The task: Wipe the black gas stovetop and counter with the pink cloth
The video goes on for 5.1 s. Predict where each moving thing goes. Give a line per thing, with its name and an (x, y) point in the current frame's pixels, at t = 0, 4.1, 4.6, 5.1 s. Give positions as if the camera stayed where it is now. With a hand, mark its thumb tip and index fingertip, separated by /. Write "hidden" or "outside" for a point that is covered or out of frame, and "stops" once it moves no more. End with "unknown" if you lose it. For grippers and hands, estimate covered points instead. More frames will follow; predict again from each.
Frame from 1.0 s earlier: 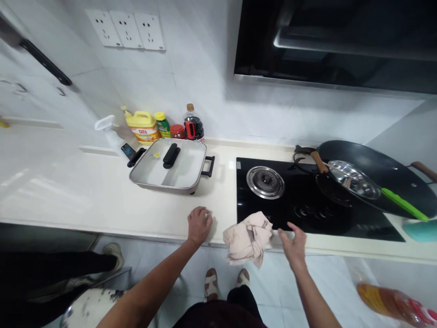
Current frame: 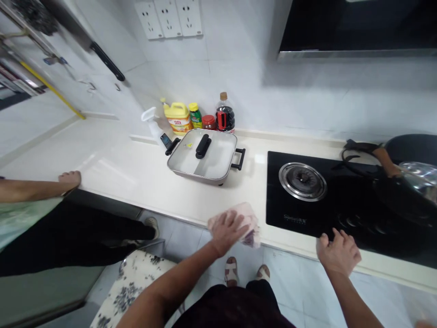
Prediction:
pink cloth: (237, 224) (167, 205) (186, 205) (183, 199)
left hand: (238, 234)/(247, 227) (178, 205)/(169, 197) (203, 212)/(195, 197) (202, 192)/(198, 182)

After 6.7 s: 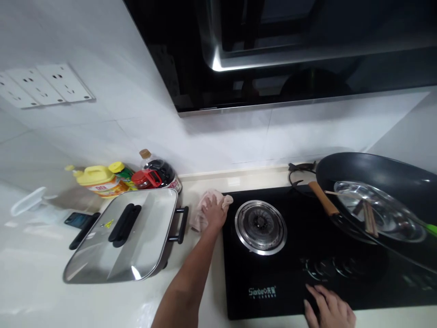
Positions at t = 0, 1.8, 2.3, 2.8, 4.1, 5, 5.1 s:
pink cloth: (208, 208) (292, 212) (276, 195) hidden (225, 243) (223, 226) (229, 253)
left hand: (225, 207)/(222, 199) (319, 232)/(315, 219) (301, 205)/(297, 196) unknown

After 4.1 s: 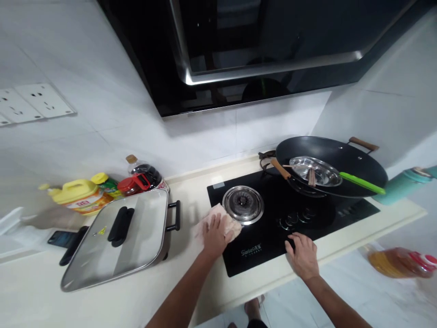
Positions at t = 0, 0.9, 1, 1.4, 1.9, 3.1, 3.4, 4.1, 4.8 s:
pink cloth: (217, 226) (213, 212) (222, 233) (201, 273) hidden (203, 295) (195, 294) (193, 308) (271, 248)
left hand: (231, 230)/(228, 218) (230, 216)/(225, 205) (239, 241)/(235, 226) (218, 281)/(215, 259) unknown
right hand: (287, 242)/(288, 238) (286, 244)/(289, 238) (287, 244)/(290, 239) (288, 246)/(291, 241) (287, 248)/(290, 242) (255, 259)/(253, 251) outside/(186, 293) outside/(189, 321) (274, 264)/(274, 243)

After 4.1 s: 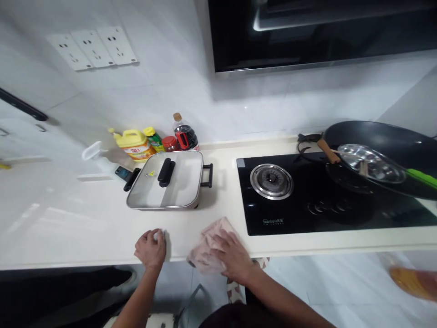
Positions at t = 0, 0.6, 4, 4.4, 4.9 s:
pink cloth: (213, 246) (293, 222) (357, 210) (325, 219) (342, 211)
left hand: (159, 233)/(159, 231) (163, 229)/(159, 228) (230, 213)/(223, 206) stops
right hand: (220, 277)/(210, 253) (293, 235)/(296, 219) (358, 222)/(357, 210) (325, 236)/(320, 217) (345, 207)/(331, 201)

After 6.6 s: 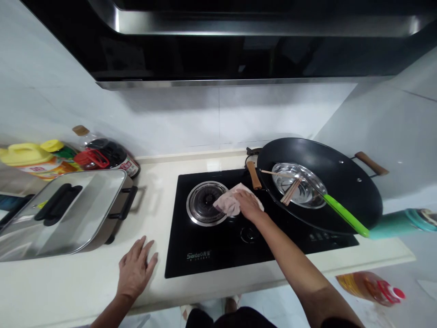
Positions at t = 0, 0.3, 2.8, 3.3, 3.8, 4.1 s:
pink cloth: (236, 200) (252, 207) (376, 275) (390, 261) (322, 270) (266, 271)
right hand: (240, 205)/(231, 197) (262, 216)/(252, 202) (388, 291)/(396, 273) (387, 256)/(389, 243) (317, 277)/(313, 253) (250, 295)/(253, 261)

